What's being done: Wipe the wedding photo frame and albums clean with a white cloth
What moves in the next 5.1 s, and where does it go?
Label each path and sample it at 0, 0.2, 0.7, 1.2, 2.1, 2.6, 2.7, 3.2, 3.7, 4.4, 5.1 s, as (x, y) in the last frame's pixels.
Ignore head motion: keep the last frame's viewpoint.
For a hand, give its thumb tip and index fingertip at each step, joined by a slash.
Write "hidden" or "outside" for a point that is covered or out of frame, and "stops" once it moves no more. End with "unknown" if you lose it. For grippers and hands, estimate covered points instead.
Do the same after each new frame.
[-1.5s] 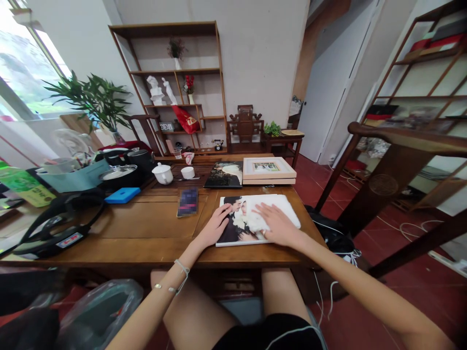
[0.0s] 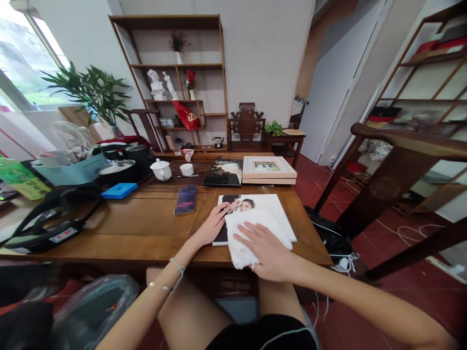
white cloth: (255, 236) (270, 215) (279, 225) (278, 199) (276, 207) (241, 243) (243, 244) (240, 199) (272, 199) (267, 210) (263, 224)
right hand: (254, 261)/(236, 233) (265, 234)/(252, 213) (274, 251)/(255, 225) (265, 207)/(263, 195) (256, 218)/(256, 201) (216, 271)/(218, 238) (222, 264)/(222, 233) (224, 199)/(228, 200) (259, 204)/(258, 195) (256, 226)/(249, 206) (260, 244)/(244, 221)

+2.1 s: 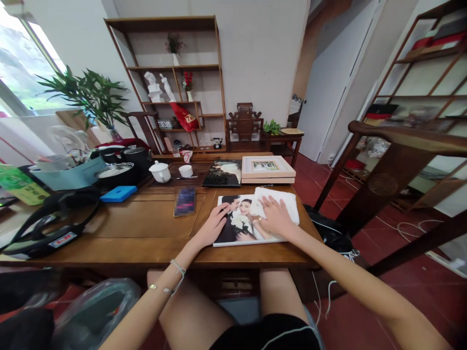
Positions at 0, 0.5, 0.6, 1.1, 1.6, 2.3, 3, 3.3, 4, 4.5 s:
white cloth: (276, 206) (241, 243) (243, 244) (239, 200) (272, 199) (267, 210) (263, 224) (272, 196) (268, 200) (282, 235)
right hand: (256, 218)/(256, 201) (217, 272)/(219, 239) (223, 265)/(222, 234) (224, 199)/(228, 201) (259, 204)/(258, 195) (256, 226)/(249, 206) (260, 244)/(244, 222) (265, 209)/(256, 194) (261, 214)/(252, 198) (278, 261)/(258, 232)

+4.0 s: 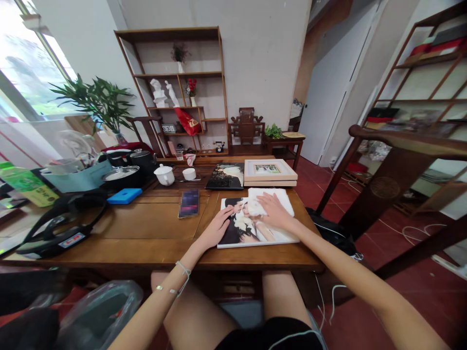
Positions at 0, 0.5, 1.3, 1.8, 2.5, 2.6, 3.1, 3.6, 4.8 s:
white cloth: (270, 203) (285, 238) (275, 210) (267, 206) (261, 234) (261, 219) (245, 239) (257, 211) (278, 219)
right hand: (264, 216)/(254, 201) (281, 263)/(261, 234) (269, 227)/(258, 211) (260, 219)/(251, 204) (253, 257)/(240, 232) (251, 235)/(241, 215) (226, 267)/(224, 238) (244, 213)/(243, 213) (272, 240)/(260, 222)

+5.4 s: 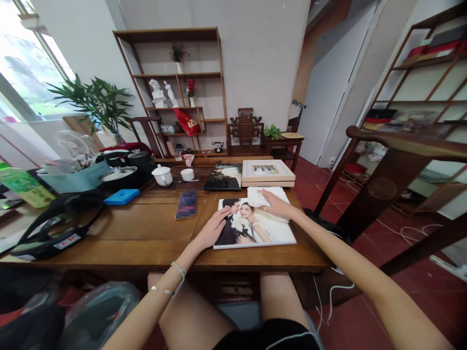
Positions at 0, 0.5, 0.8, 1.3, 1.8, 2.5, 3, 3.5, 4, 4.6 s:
white cloth: (268, 200) (280, 223) (274, 219) (267, 215) (260, 207) (252, 238) (245, 228) (263, 213) (236, 199) (275, 228)
right hand: (258, 208)/(255, 194) (276, 243)/(261, 223) (267, 235)/(255, 215) (258, 236)/(249, 215) (248, 221)/(242, 202) (239, 263)/(230, 232) (227, 254)/(227, 226) (248, 221)/(245, 210) (224, 203)/(226, 199) (267, 242)/(255, 225)

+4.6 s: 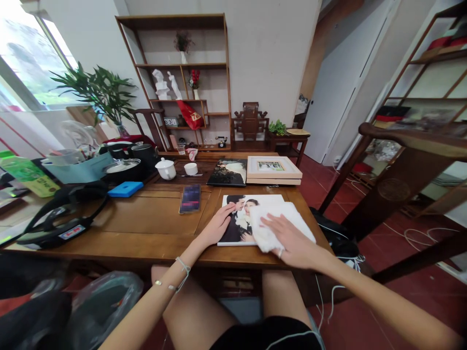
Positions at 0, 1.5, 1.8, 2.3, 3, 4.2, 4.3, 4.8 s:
white cloth: (281, 227) (275, 211) (265, 240) (273, 210) (261, 209) (238, 196) (246, 195) (278, 221)
right hand: (272, 240)/(260, 223) (267, 232)/(254, 212) (263, 267)/(242, 238) (256, 228)/(251, 210) (243, 222)/(244, 203) (228, 201)/(230, 195) (238, 202)/(239, 195) (261, 241)/(255, 220)

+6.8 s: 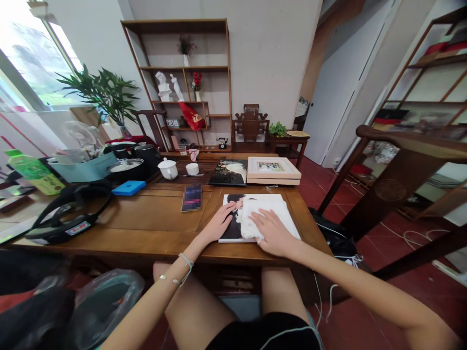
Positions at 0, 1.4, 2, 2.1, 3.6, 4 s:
white cloth: (266, 219) (256, 222) (275, 199) (273, 209) (269, 203) (270, 217)
right hand: (257, 236)/(248, 217) (244, 245)/(239, 223) (262, 209)/(260, 198) (256, 222)/(254, 208) (264, 216)/(253, 202) (265, 239)/(250, 220)

